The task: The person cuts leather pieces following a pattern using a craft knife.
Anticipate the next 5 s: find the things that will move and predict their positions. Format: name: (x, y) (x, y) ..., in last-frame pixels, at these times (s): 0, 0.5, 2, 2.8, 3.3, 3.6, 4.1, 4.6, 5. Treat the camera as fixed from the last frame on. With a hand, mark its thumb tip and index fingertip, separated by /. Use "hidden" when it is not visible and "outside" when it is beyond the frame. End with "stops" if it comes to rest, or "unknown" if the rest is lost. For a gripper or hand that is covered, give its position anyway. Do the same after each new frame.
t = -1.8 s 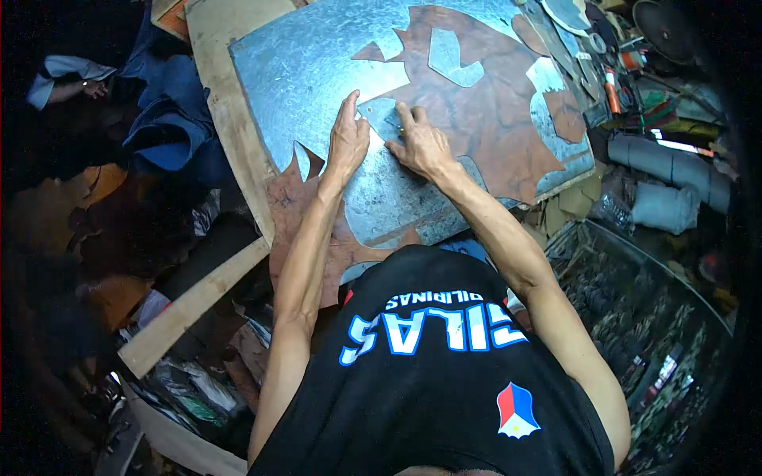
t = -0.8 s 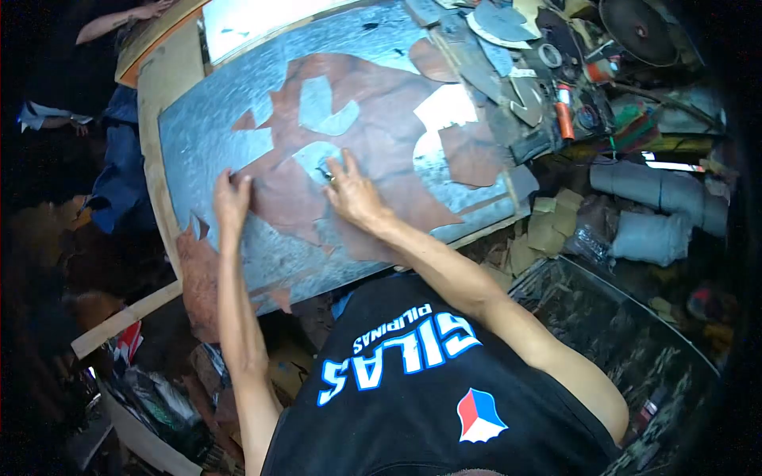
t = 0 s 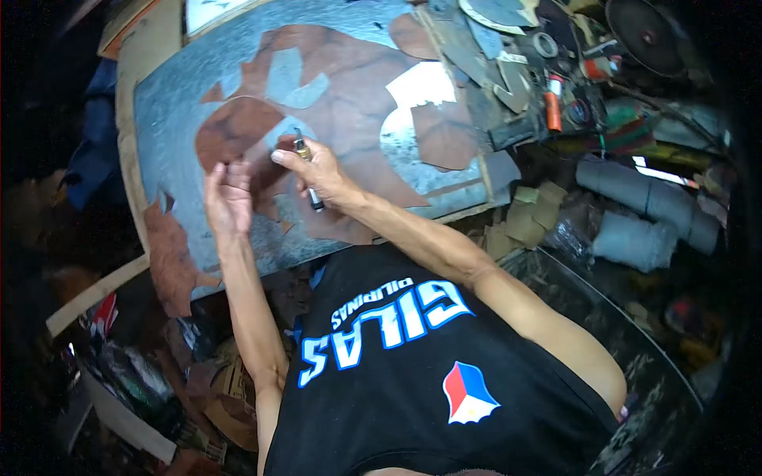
large brown leather hide: (339, 125) (328, 123) (226, 160) stops
wedge-shaped metal template with writing: (286, 134) (286, 134) (286, 134) (265, 170) (240, 215) (240, 215) (240, 215) (265, 226) hidden
V-shaped metal template: (290, 83) (290, 83) (290, 83) (290, 83) (286, 81) (289, 104) (268, 152) (276, 171) (273, 170)
craft knife with brass collar: (305, 159) (441, 41) (397, 29) (329, 157) (312, 95) (292, 138) (297, 160) (315, 194) (313, 187)
rounded brown leather cutout: (236, 131) (409, 42) (400, 22) (414, 28) stops
left hand: (219, 167)/(217, 159) (303, 187)/(281, 165) (239, 218)/(215, 206) (294, 266)/(285, 254) (291, 240)/(279, 220) (298, 255)/(290, 242) (265, 194)/(246, 177) (261, 205)/(251, 188) (264, 211)/(253, 194)
right hand: (279, 155)/(282, 150) (424, 39)/(425, 34) (375, 34)/(388, 18) (337, 163)/(311, 140) (313, 97)/(300, 76) (292, 141)/(288, 122) (291, 169)/(290, 143) (311, 197)/(304, 171) (304, 196)/(303, 163)

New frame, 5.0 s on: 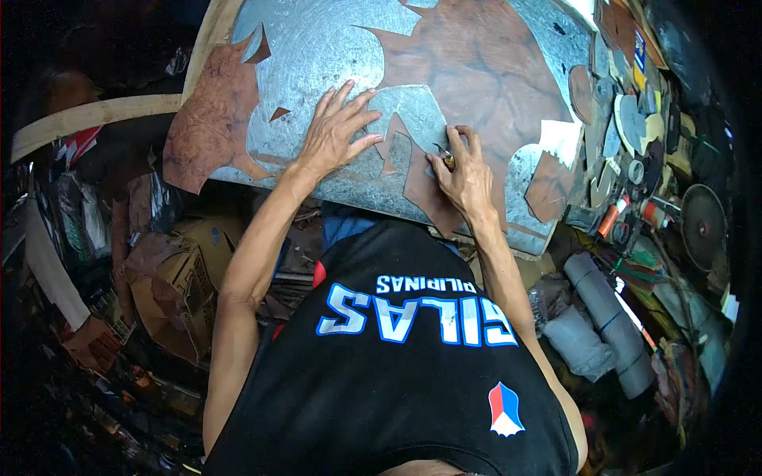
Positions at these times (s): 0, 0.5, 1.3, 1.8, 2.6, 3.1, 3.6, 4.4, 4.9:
large brown leather hide: (464, 89) (464, 89) (464, 89) (464, 89) (464, 89) (493, 104) (438, 74) (410, 73) (410, 73)
V-shaped metal template: (414, 109) (411, 111) (418, 114) (418, 114) (461, 154) (504, 175) (497, 182) (495, 174) (368, 139)
craft knife with brass collar: (446, 156) (447, 162) (522, 156) (449, 171) (502, 197) (535, 221) (534, 223) (547, 208) (384, 120)
left hand: (379, 140)/(376, 115) (371, 135)/(374, 113) (370, 133)/(376, 111) (369, 135)/(376, 107) (386, 144)/(390, 100) (381, 96)/(374, 83) (334, 29)/(336, 17) (354, 182)/(365, 144) (299, 132)/(312, 118)
right hand: (432, 158)/(452, 129) (436, 161)/(454, 134) (515, 149)/(535, 140) (436, 167)/(459, 146) (491, 182)/(497, 183) (527, 209)/(527, 202) (527, 209)/(526, 202) (545, 194)/(543, 187) (377, 129)/(380, 103)

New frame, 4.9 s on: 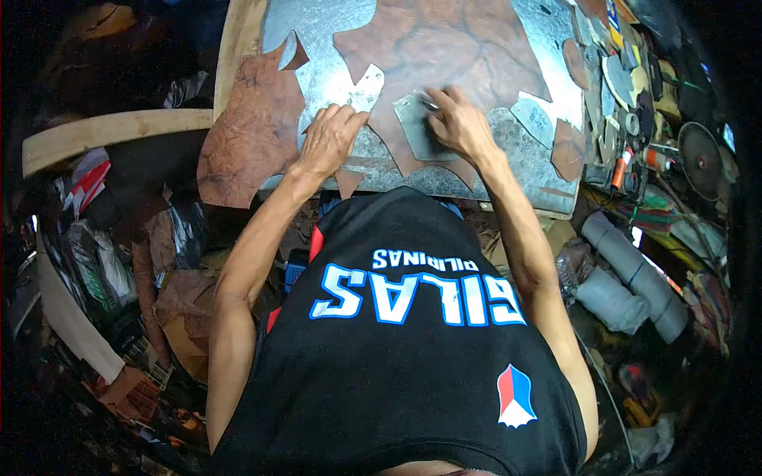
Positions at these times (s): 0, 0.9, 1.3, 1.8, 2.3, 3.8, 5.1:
large brown leather hide: (441, 62) (441, 62) (441, 62) (441, 62) (441, 62) (461, 59) (479, 73)
V-shaped metal template: (419, 129) (417, 141) (409, 136) (413, 127) (421, 136) (423, 161) (477, 171)
craft knife with brass collar: (433, 109) (463, 178) (440, 166) (442, 161) (465, 172) (479, 167) (504, 209)
left hand: (353, 130)/(365, 114) (363, 130)/(379, 109) (366, 125)/(382, 110) (358, 134)/(354, 112) (398, 147)/(395, 111) (407, 144)/(403, 138) (444, 43)/(422, 44)
right hand: (428, 118)/(427, 95) (448, 173)/(469, 145) (429, 170)/(436, 134) (428, 166)/(436, 138) (453, 170)/(466, 148) (461, 168)/(463, 156) (494, 200)/(489, 201)

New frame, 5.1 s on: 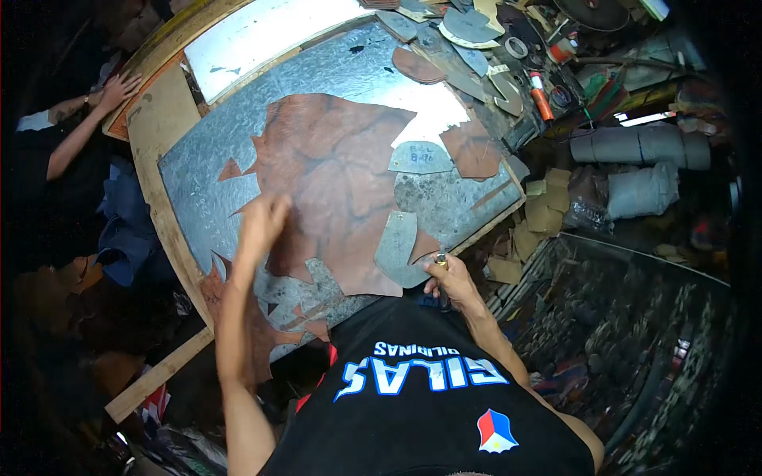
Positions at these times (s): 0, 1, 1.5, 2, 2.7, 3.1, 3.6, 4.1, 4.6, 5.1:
large brown leather hide: (333, 184) (278, 194) (298, 175) (320, 177) (316, 171) (312, 197) (302, 208) (290, 214) (284, 209) (286, 195)
wedge-shaped metal template with writing: (420, 157) (420, 157) (420, 157) (420, 157) (419, 143) (413, 167) (413, 181) (419, 188) stops
V-shaped metal template: (399, 252) (376, 244) (422, 188) (459, 142) (474, 173) stops
craft knife with brass collar: (442, 263) (420, 255) (468, 179) (499, 123) (425, 148) (418, 151) (422, 179) (430, 184) (420, 202) (421, 203)
left hand: (286, 198)/(279, 207) (193, 121)/(194, 121) (258, 267)/(254, 269) (286, 274)/(284, 281) (285, 273)/(284, 278) (279, 277)/(285, 277) (287, 274)/(288, 287) (288, 275)/(286, 292) (284, 269)/(271, 269) (268, 227)/(248, 216)
right hand: (426, 265)/(426, 266) (404, 263)/(411, 262) (461, 121)/(463, 125) (484, 129)/(482, 128) (422, 158)/(424, 130) (407, 166)/(416, 141) (405, 194)/(423, 166) (419, 189)/(424, 173) (412, 201)/(409, 176) (415, 202)/(411, 175)

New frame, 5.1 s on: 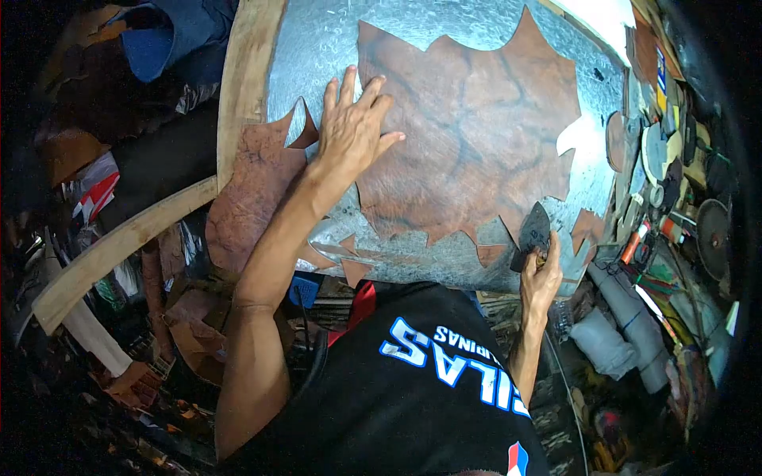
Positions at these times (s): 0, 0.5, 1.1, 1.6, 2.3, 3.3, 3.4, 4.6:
large brown leather hide: (464, 137) (462, 137) (472, 167) (467, 199) (470, 200) (474, 190) (478, 188) (456, 110)
wedge-shaped metal template with writing: (533, 233) (534, 235) (516, 276) (566, 272) (420, 155) (475, 282) (471, 285) (494, 276)
craft knife with brass collar: (539, 257) (546, 257) (544, 290) (592, 298) (470, 150) (503, 301) (499, 304) (515, 305)
left hand: (399, 136)/(387, 102) (409, 53)/(406, 35) (431, 115)/(429, 91) (423, 241)/(421, 203) (382, 188)/(374, 157) (420, 108)/(431, 92) (435, 97)/(447, 83) (492, 177)/(497, 188)
right hand: (536, 251)/(554, 230) (540, 251)/(556, 231) (530, 279)/(535, 269) (580, 282)/(580, 283) (446, 150)/(441, 134) (488, 294)/(489, 293) (485, 297)/(486, 296) (506, 290)/(509, 286)

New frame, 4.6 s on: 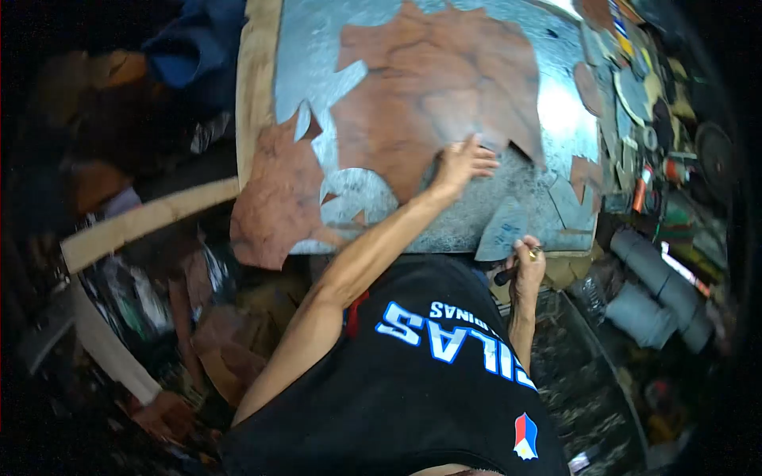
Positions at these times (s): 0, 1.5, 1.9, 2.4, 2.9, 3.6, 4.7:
large brown leather hide: (435, 93) (459, 115) stops
wedge-shaped metal template with writing: (504, 232) (411, 176) stops
craft knife with brass collar: (531, 256) (459, 183) (445, 200) (462, 240) (465, 256) (596, 215) (404, 201)
left hand: (473, 133)/(484, 147) (395, 166)/(392, 127) (394, 173)/(393, 134) (393, 173)/(393, 136) (394, 173)/(393, 136) (389, 170)/(393, 147) (448, 170)/(413, 157)
right hand: (518, 241)/(520, 239) (443, 181)/(449, 159) (430, 199)/(438, 176) (444, 232)/(447, 221) (455, 257)/(460, 241) (588, 212)/(597, 207) (408, 215)/(409, 191)

